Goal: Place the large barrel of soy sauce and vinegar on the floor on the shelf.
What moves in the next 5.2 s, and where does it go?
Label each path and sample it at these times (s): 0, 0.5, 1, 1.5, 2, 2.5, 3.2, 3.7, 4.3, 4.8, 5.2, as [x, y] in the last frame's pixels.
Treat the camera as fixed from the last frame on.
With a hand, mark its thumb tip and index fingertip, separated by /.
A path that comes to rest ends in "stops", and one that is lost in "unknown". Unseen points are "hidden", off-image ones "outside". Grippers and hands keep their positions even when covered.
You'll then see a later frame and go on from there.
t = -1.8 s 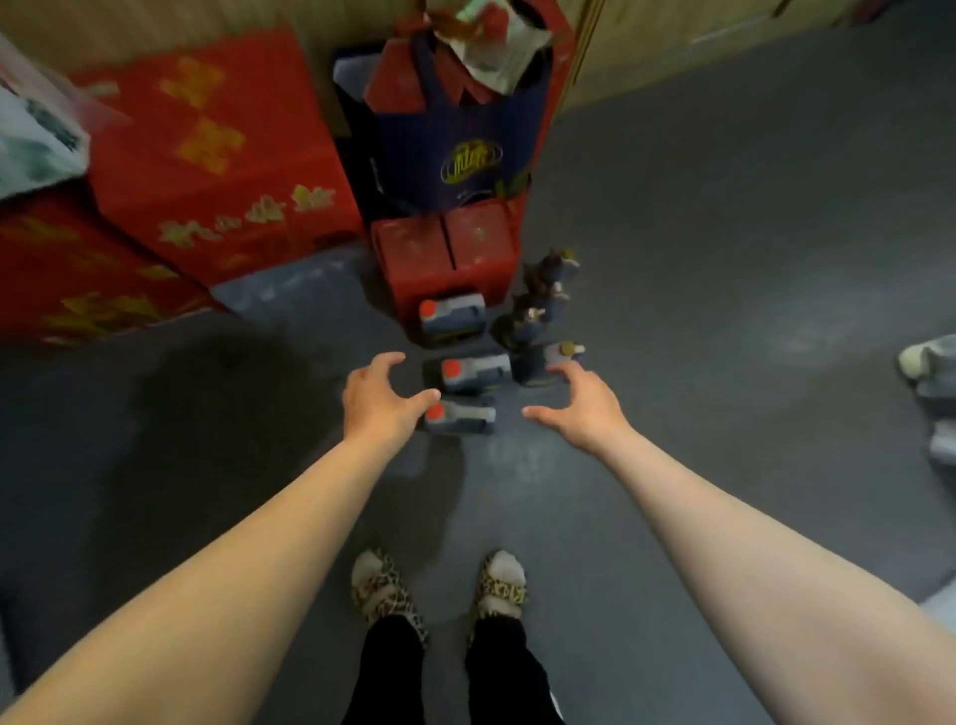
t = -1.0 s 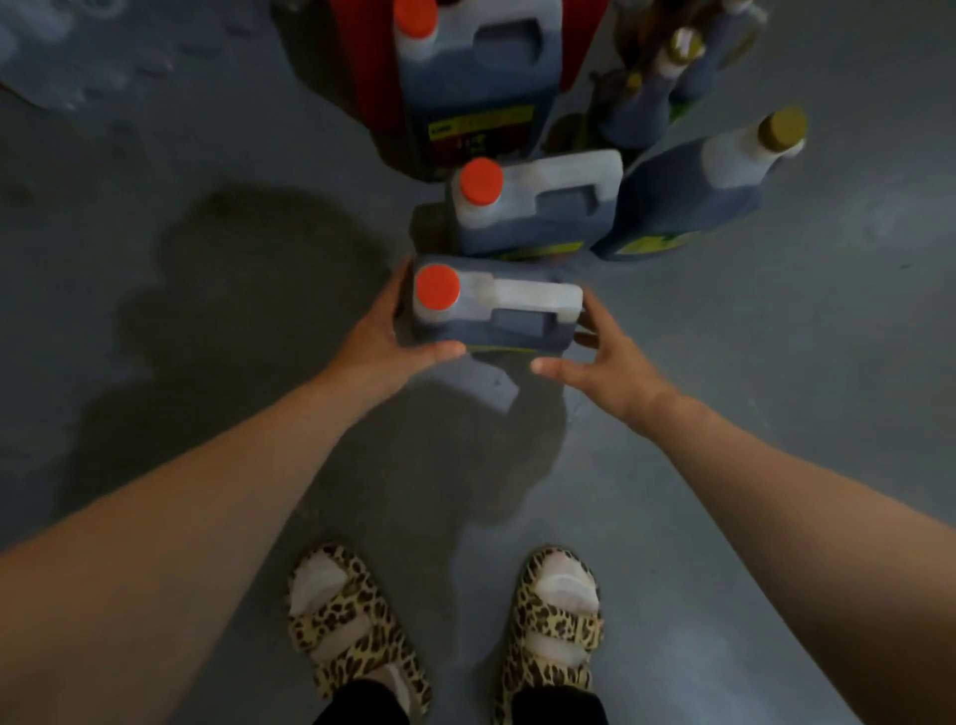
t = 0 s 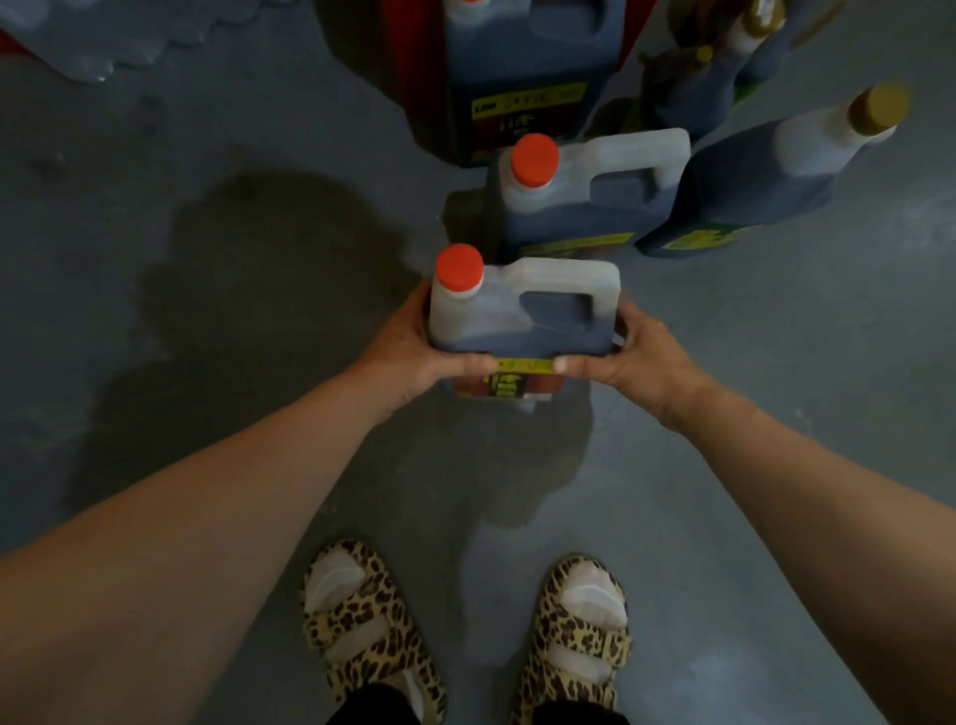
red-capped aged vinegar jug: [521, 326] [330, 581] hidden hidden hidden hidden hidden hidden hidden hidden hidden
left hand: [492, 372]/[462, 290] [308, 589]/[279, 501] unknown
right hand: [553, 365]/[571, 293] [381, 555]/[427, 429] unknown

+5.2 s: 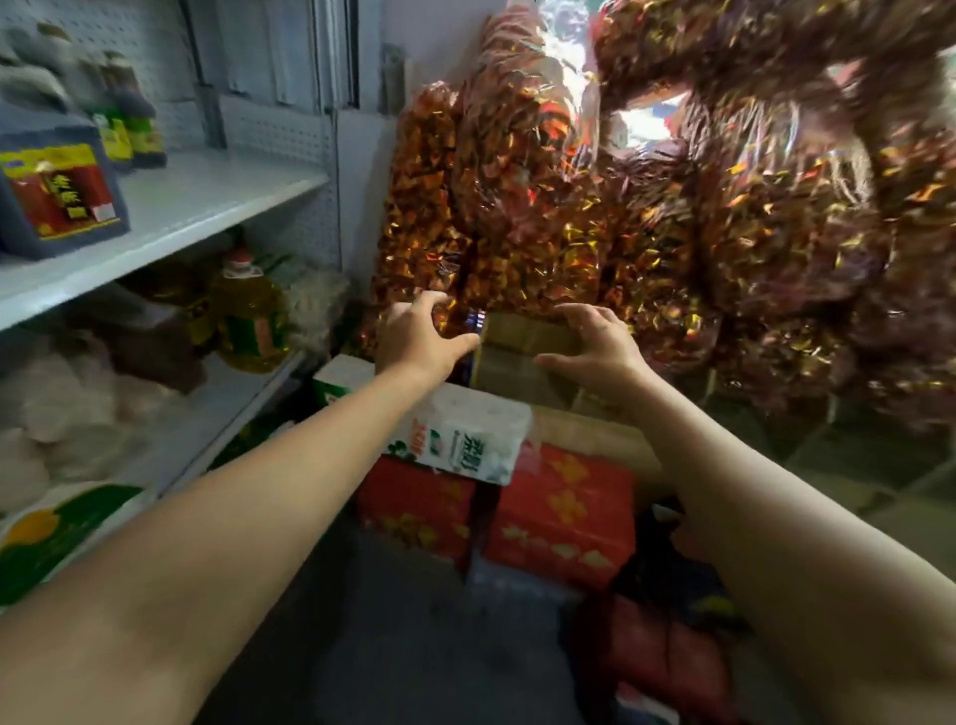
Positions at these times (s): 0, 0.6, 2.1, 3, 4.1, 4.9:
red-capped aged vinegar jug: hidden outside outside outside outside [392, 393]
left hand: [478, 336]/[443, 299] [798, 601]/[737, 541] outside outside outside/[603, 705] [384, 365]/[353, 348]
right hand: [537, 360]/[557, 309] [859, 627]/[865, 567] outside outside outside [417, 383]/[424, 382]

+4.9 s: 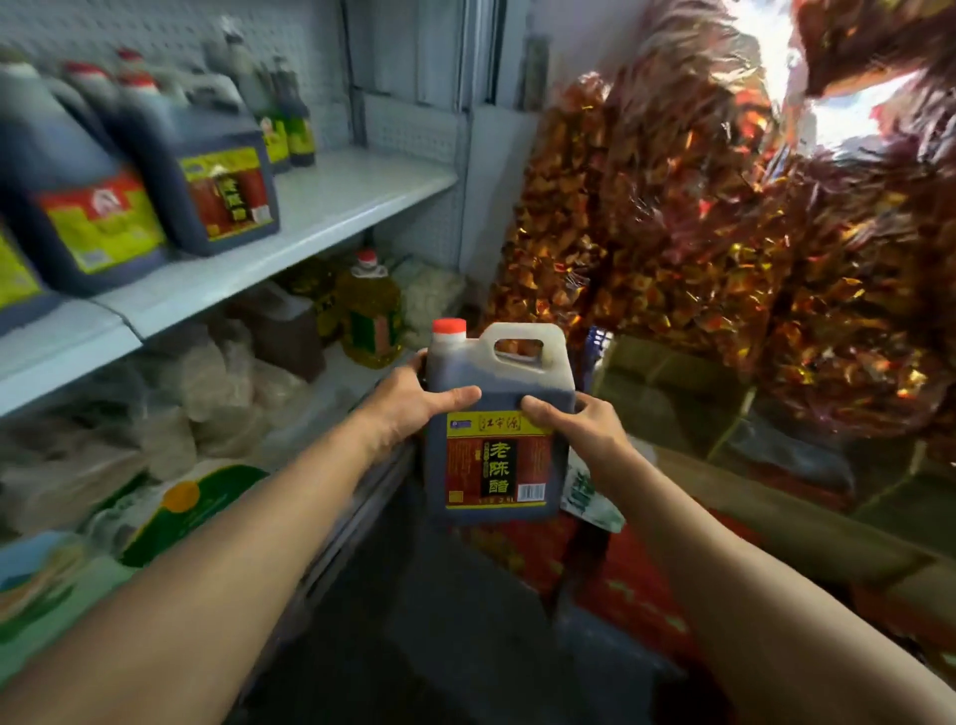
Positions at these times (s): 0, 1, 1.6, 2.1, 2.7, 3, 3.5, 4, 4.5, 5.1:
red-capped aged vinegar jug: [497, 425] [330, 143] [293, 140] [252, 136] [237, 128] [236, 126] [240, 120] [240, 120] [240, 120] hidden
left hand: [491, 392]/[454, 361] [321, 110]/[280, 84] [286, 115]/[250, 90] [238, 105]/[177, 69] [215, 105]/[155, 62] [219, 102]/[158, 59] [273, 85]/[206, 67] [369, 169]/[330, 140] [575, 277]/[538, 236] [942, 553]/[879, 478]
right hand: [522, 410]/[528, 407] [347, 122]/[347, 124] [317, 132]/[312, 120] [276, 127]/[273, 121] [264, 110]/[255, 114] [265, 118]/[257, 113] [315, 98]/[316, 82] [413, 172]/[425, 131] [646, 300]/[674, 246] outside

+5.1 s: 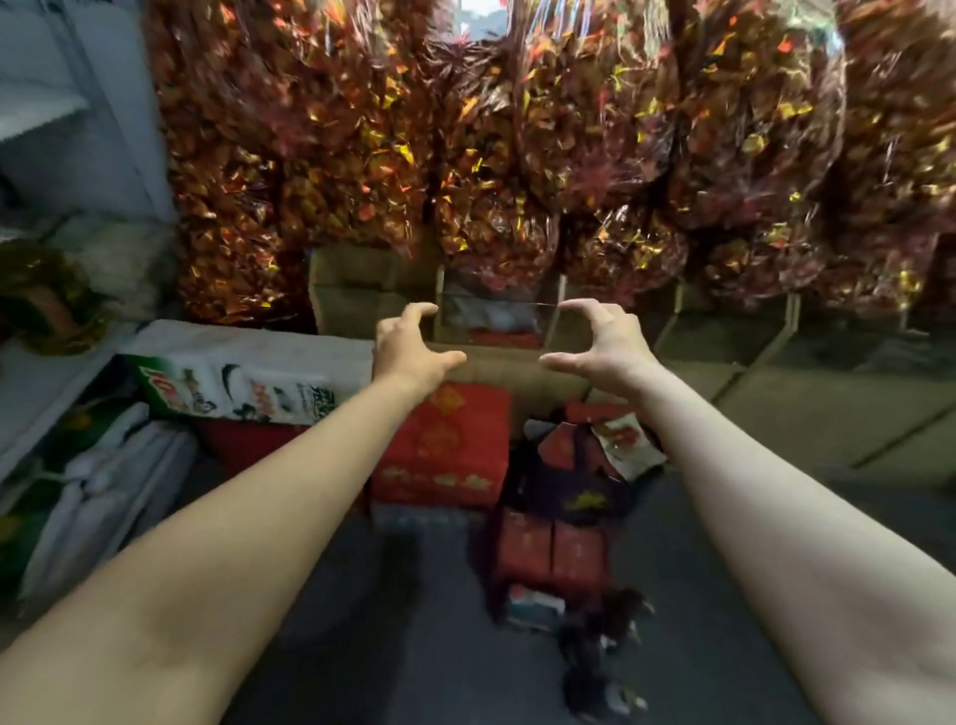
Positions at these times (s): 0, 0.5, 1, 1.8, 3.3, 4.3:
red-capped aged vinegar jug: [535, 608] [535, 608] [535, 608] [536, 608] [491, 618] [420, 631]
left hand: [466, 352]/[433, 311] [512, 440]/[492, 402] [519, 535]/[503, 501] [523, 614]/[511, 587] [476, 642]/[468, 601] [405, 631]/[391, 608]
right hand: [538, 361]/[561, 312] [556, 456]/[582, 419] [571, 565]/[594, 538] [537, 628]/[567, 616] [502, 623]/[509, 611] [440, 625]/[444, 610]

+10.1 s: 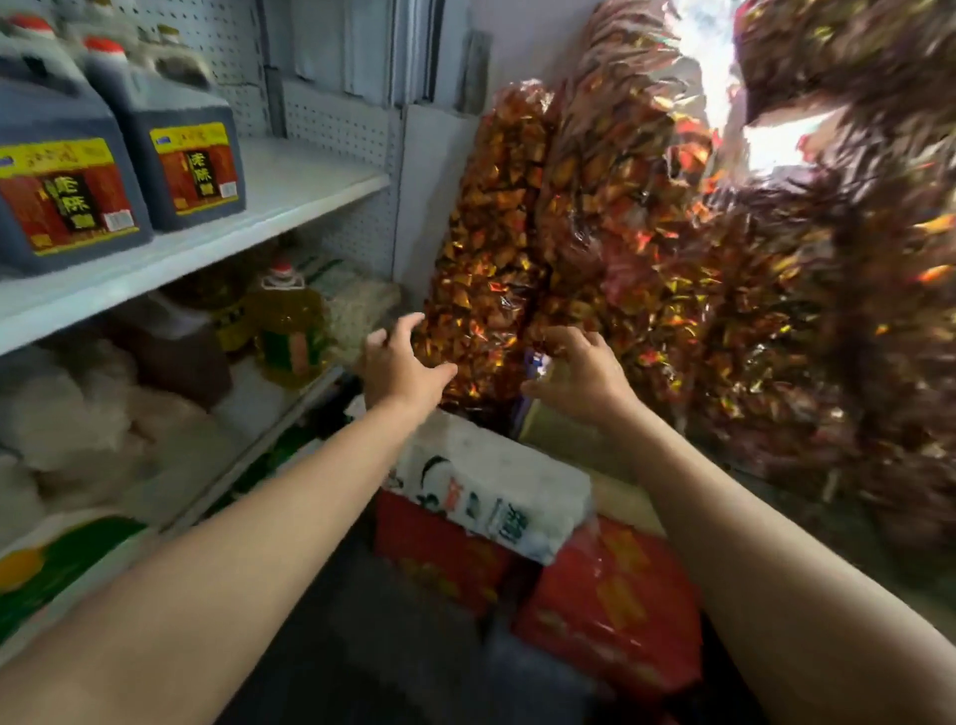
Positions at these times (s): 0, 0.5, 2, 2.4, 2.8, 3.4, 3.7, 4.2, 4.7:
left hand: [456, 364]/[420, 319] [867, 655]/[803, 570] outside outside outside outside outside outside outside
right hand: [521, 389]/[545, 336] outside outside outside outside outside outside outside outside

